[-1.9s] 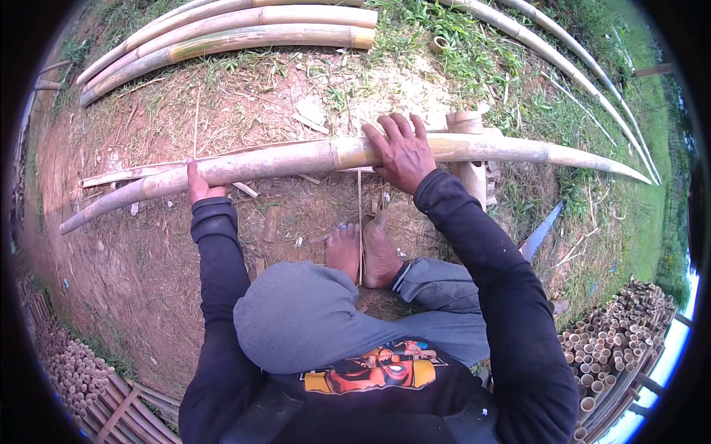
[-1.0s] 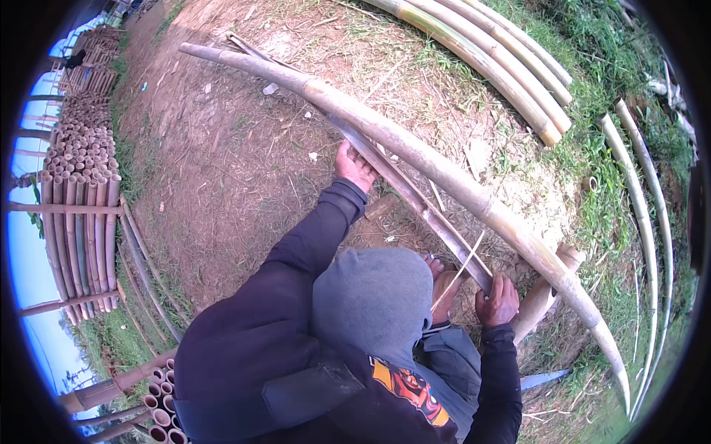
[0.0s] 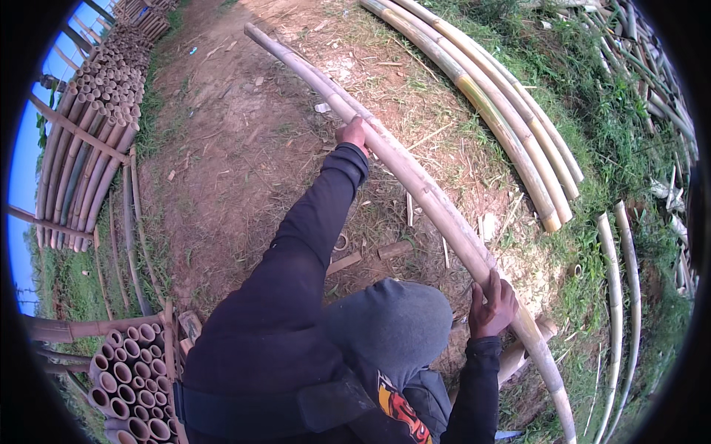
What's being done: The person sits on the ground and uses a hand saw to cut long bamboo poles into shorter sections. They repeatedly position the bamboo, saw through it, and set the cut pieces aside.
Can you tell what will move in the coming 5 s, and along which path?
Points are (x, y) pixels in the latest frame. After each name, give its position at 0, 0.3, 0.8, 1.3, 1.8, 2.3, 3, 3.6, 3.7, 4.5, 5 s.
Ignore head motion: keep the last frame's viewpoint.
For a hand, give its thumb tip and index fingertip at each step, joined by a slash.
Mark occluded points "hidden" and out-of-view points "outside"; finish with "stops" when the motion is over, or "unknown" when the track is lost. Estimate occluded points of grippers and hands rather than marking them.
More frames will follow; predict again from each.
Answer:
long bamboo pole: (450, 222) (446, 212) (445, 212) (460, 229) (474, 252) (477, 263) (473, 262) (482, 266) (484, 267) (491, 269) (490, 269)
split bamboo measuring stick: hidden hidden hidden (493, 111) (521, 169) (548, 218) (544, 246) hidden hidden hidden hidden
hand saw with orange handle: (505, 435) (505, 435) (505, 435) (505, 435) (505, 435) (505, 435) (474, 434) (530, 438) (523, 386) (487, 321) (480, 328)
left hand: (357, 115)/(360, 118) (356, 105)/(360, 110) (346, 98)/(346, 101) (385, 132)/(372, 110) (424, 217)/(441, 199) (424, 218)/(441, 197) (421, 218)/(445, 198) (424, 218)/(445, 196) (426, 218)/(445, 196) (432, 221)/(452, 199) (434, 222)/(452, 200)
right hand: (476, 287)/(495, 270) (479, 273)/(496, 256) (467, 255)/(485, 237) (463, 248)/(480, 233) (458, 274)/(479, 271) (527, 379)/(522, 378) (429, 430)/(441, 433) outside/(485, 442) (483, 404)/(476, 393) (442, 327)/(424, 328) (452, 325)/(427, 326)

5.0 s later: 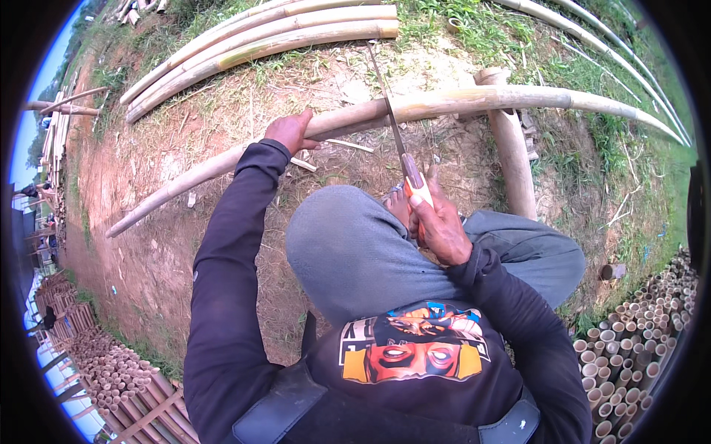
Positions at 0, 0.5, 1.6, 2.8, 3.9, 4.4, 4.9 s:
long bamboo pole: (394, 110) (392, 109) (420, 110) (471, 102) (439, 104) (437, 103) (433, 105)
hand saw with orange handle: (403, 153) (412, 120) (541, 135) (547, 150) (512, 125) stops
left hand: (318, 147)/(306, 121) (315, 148)/(304, 127) (338, 140)/(336, 118) (382, 131)/(382, 105) (403, 125)/(403, 97) (402, 123)/(395, 99) (403, 125)/(396, 102)
right hand: (410, 178)/(401, 204) (434, 147)/(425, 170) (521, 196)/(519, 189) (504, 204)/(517, 194) (515, 191)/(525, 179) (519, 191)/(530, 173) (521, 188)/(530, 171)

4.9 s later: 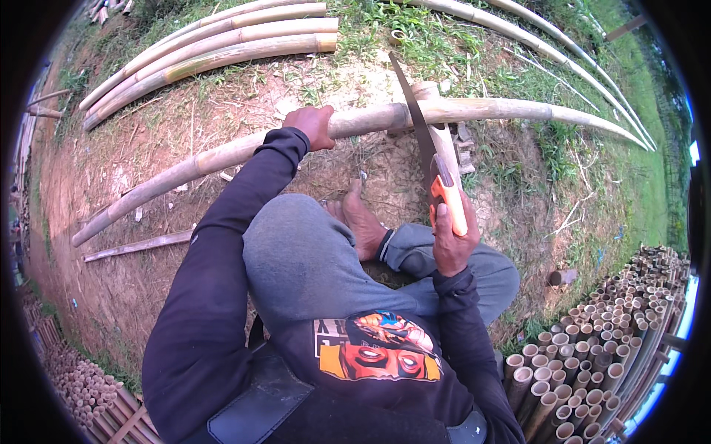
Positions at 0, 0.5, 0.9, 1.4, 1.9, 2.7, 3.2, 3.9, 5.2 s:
hand saw with orange handle: (428, 150) (431, 156) (444, 197) (442, 194) (417, 108) (416, 104) (415, 100) (425, 130) (447, 206)
right hand: (443, 206)/(456, 188) (445, 211)/(456, 193) (459, 253)/(470, 232) (453, 249)/(463, 229) (435, 158)/(442, 146) (428, 146)/(432, 146) (435, 145)/(437, 150) (442, 185)/(445, 183) (460, 270)/(463, 267)

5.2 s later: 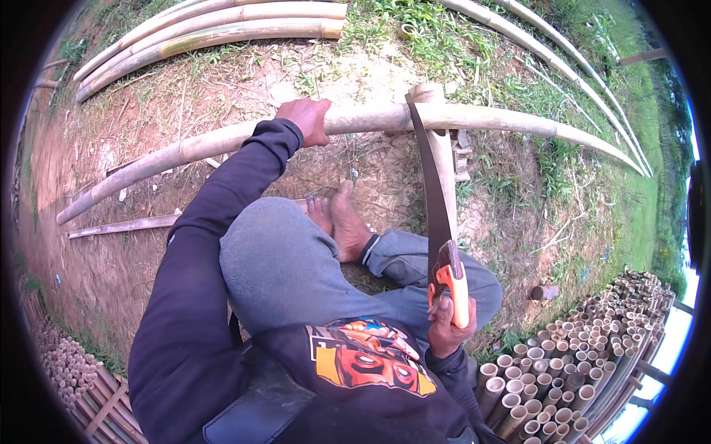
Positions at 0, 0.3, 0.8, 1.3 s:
hand saw with orange handle: (439, 220) (419, 109) (418, 100) (419, 107)
right hand: (445, 288)/(448, 284) (432, 164)/(435, 164) (433, 144)/(433, 146) (433, 168)/(436, 170)

